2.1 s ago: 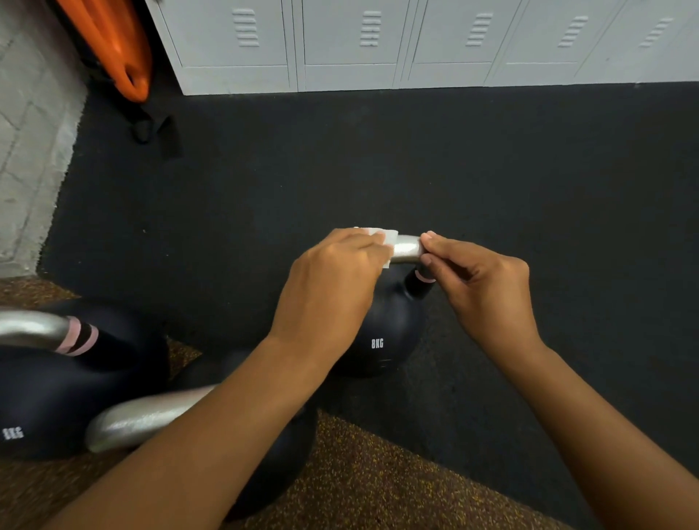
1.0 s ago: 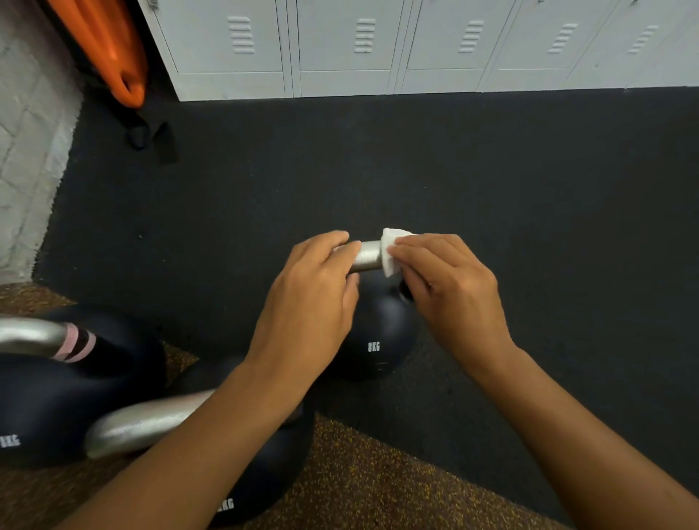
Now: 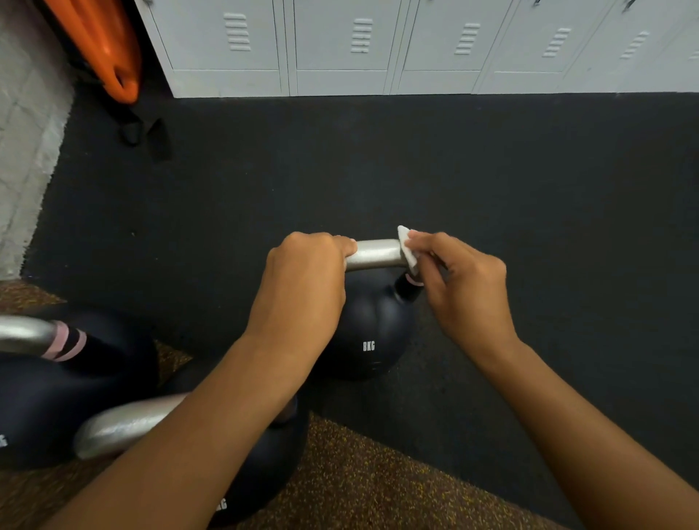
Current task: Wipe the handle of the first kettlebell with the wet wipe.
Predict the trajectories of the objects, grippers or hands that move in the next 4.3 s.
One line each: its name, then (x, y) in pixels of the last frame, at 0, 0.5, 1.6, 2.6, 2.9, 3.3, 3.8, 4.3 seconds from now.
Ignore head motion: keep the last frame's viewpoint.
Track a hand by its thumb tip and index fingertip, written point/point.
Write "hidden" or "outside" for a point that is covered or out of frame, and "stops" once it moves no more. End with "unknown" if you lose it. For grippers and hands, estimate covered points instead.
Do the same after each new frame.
white wet wipe: (407, 248) (395, 247) (386, 249) (413, 248) (403, 236) (386, 245) (381, 251) (386, 252)
left hand: (333, 257)/(355, 233) (341, 251)/(353, 239) (341, 257)/(348, 244) (339, 261)/(348, 244) (337, 260)/(348, 248) (332, 259)/(343, 245) (331, 257)/(336, 260) (332, 258)/(341, 251)
right hand: (421, 253)/(412, 244) (408, 256)/(402, 247) (399, 267)/(388, 241) (426, 249)/(404, 238) (418, 234)/(392, 247) (402, 240)/(379, 238) (390, 276)/(375, 252) (391, 273)/(389, 248)

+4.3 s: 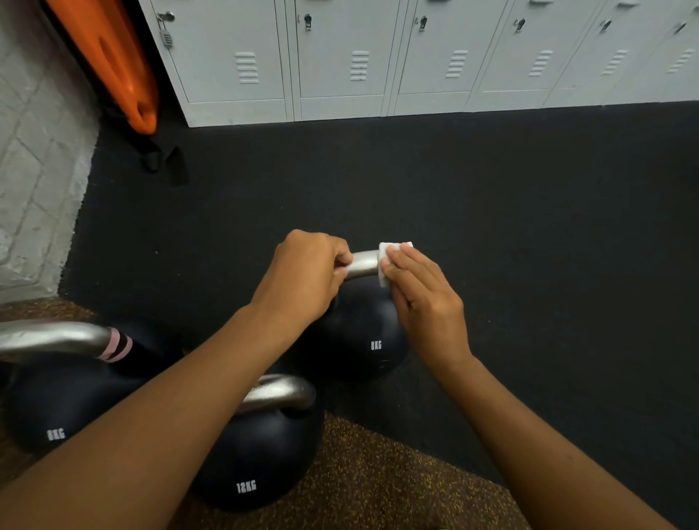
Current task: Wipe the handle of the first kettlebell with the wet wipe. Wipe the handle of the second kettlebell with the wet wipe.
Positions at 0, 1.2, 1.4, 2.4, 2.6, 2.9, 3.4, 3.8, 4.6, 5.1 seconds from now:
white wet wipe: (389, 260) (381, 264) (374, 270) (319, 407) (315, 400) (306, 400) (272, 396) (287, 392) (286, 389) (291, 387)
left hand: (342, 266)/(349, 261) (340, 267)/(346, 263) (342, 270)/(347, 265) (207, 462)/(221, 385) (203, 451)/(221, 389) (210, 444)/(228, 397) (188, 493)/(197, 434) (193, 493)/(193, 423) (186, 481)/(195, 429) (183, 476)/(193, 432)
right hand: (393, 278)/(391, 256) (383, 273)/(381, 274) (379, 277)/(377, 280) (332, 416)/(328, 406) (327, 405)/(321, 399) (312, 411)/(313, 381) (286, 412)/(283, 378) (298, 404)/(297, 374) (299, 392)/(286, 373) (303, 389)/(288, 374)

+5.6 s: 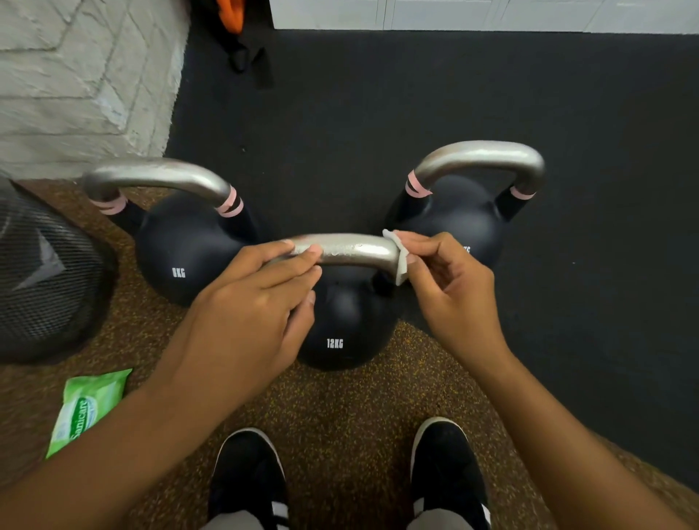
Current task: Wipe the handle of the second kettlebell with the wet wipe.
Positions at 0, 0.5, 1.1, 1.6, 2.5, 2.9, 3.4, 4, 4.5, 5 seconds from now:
white wet wipe: (399, 257) (398, 256) (394, 252) (379, 246) (380, 251) (366, 253) (367, 252) (358, 252) (340, 246) (379, 250)
right hand: (409, 259)/(400, 248) (410, 257)/(403, 248) (407, 250)/(398, 245) (391, 243)/(382, 237) (391, 262)/(388, 243) (381, 265)/(378, 256) (382, 267)/(380, 258) (370, 266)/(369, 260) (354, 254)/(349, 239) (391, 265)/(388, 251)

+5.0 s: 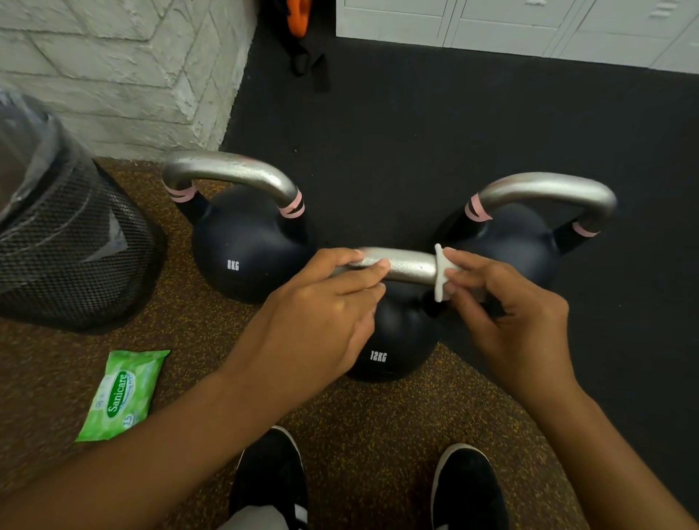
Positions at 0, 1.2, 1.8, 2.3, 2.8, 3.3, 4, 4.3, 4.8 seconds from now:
white wet wipe: (443, 272) (405, 351) (252, 281) (286, 271) (316, 270) (314, 272) (317, 267) (321, 271) (337, 259)
left hand: (373, 306)/(379, 291) (429, 349)/(415, 309) (252, 292)/(239, 306) (291, 275)/(283, 273) (315, 296)/(303, 252) (315, 300)/(304, 255) (315, 294)/(304, 249) (324, 306)/(311, 252) (328, 295)/(324, 238)
right hand: (454, 289)/(453, 274) (417, 345)/(407, 327) (449, 300)/(455, 248) (447, 285)/(447, 252) (445, 296)/(455, 254) (444, 299)/(455, 255) stops

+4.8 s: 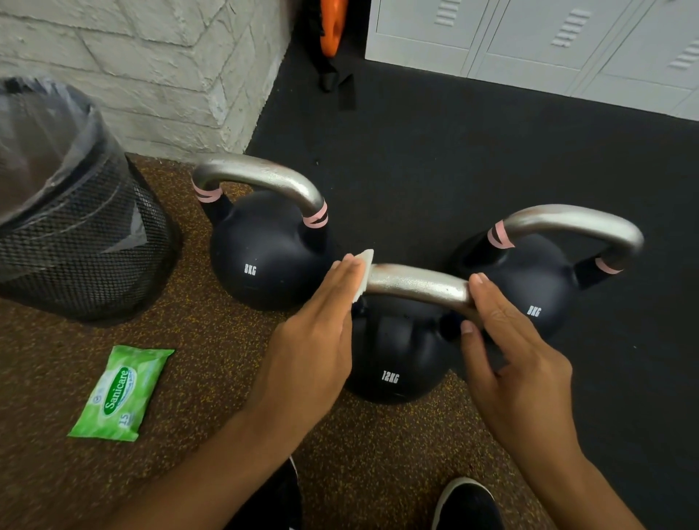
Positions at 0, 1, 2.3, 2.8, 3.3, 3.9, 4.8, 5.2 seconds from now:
white wet wipe: (363, 273) (367, 263) (384, 259) (376, 281) (404, 279) (421, 279) (414, 276) (437, 282)
left hand: (350, 309)/(351, 251) (349, 258)/(376, 240) (365, 252)/(401, 258) (363, 331)/(376, 269) (380, 352)/(407, 284) (398, 345)/(425, 276) (384, 331)/(417, 261) (409, 351)/(440, 291)

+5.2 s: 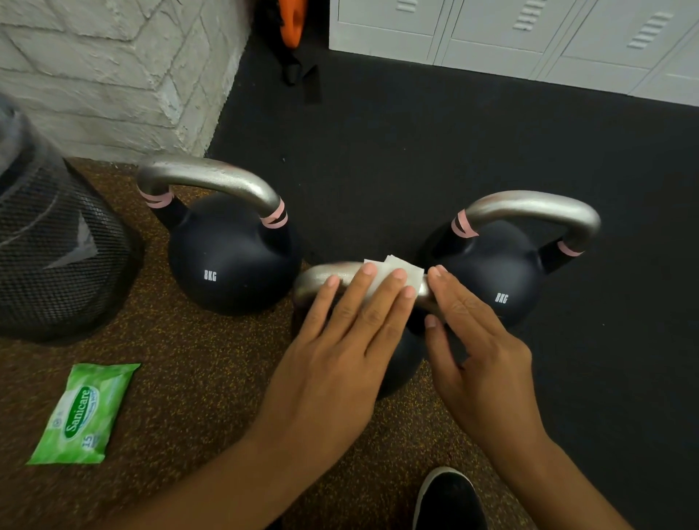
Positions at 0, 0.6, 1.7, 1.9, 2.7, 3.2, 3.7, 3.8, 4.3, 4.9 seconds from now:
white wet wipe: (394, 278) (357, 264) (327, 271) (324, 285) (323, 280) (399, 285) (422, 284) (417, 282) (409, 265) (228, 259)
left hand: (370, 351)/(398, 287) (341, 266)/(368, 245) (312, 288)/(323, 247) (309, 309)/(315, 269) (323, 297)/(312, 260) (385, 293)/(395, 263) (409, 287)/(412, 268) (409, 286)/(410, 259) (394, 293)/(401, 254) (221, 238)/(225, 237)
right hand: (433, 320)/(437, 273) (430, 323)/(438, 272) (433, 320)/(439, 272) (431, 321)/(439, 273) (433, 321)/(439, 272) (437, 322)/(442, 275) (431, 318)/(437, 272) (429, 318)/(439, 272) (423, 282)/(402, 271) (252, 228)/(232, 226)

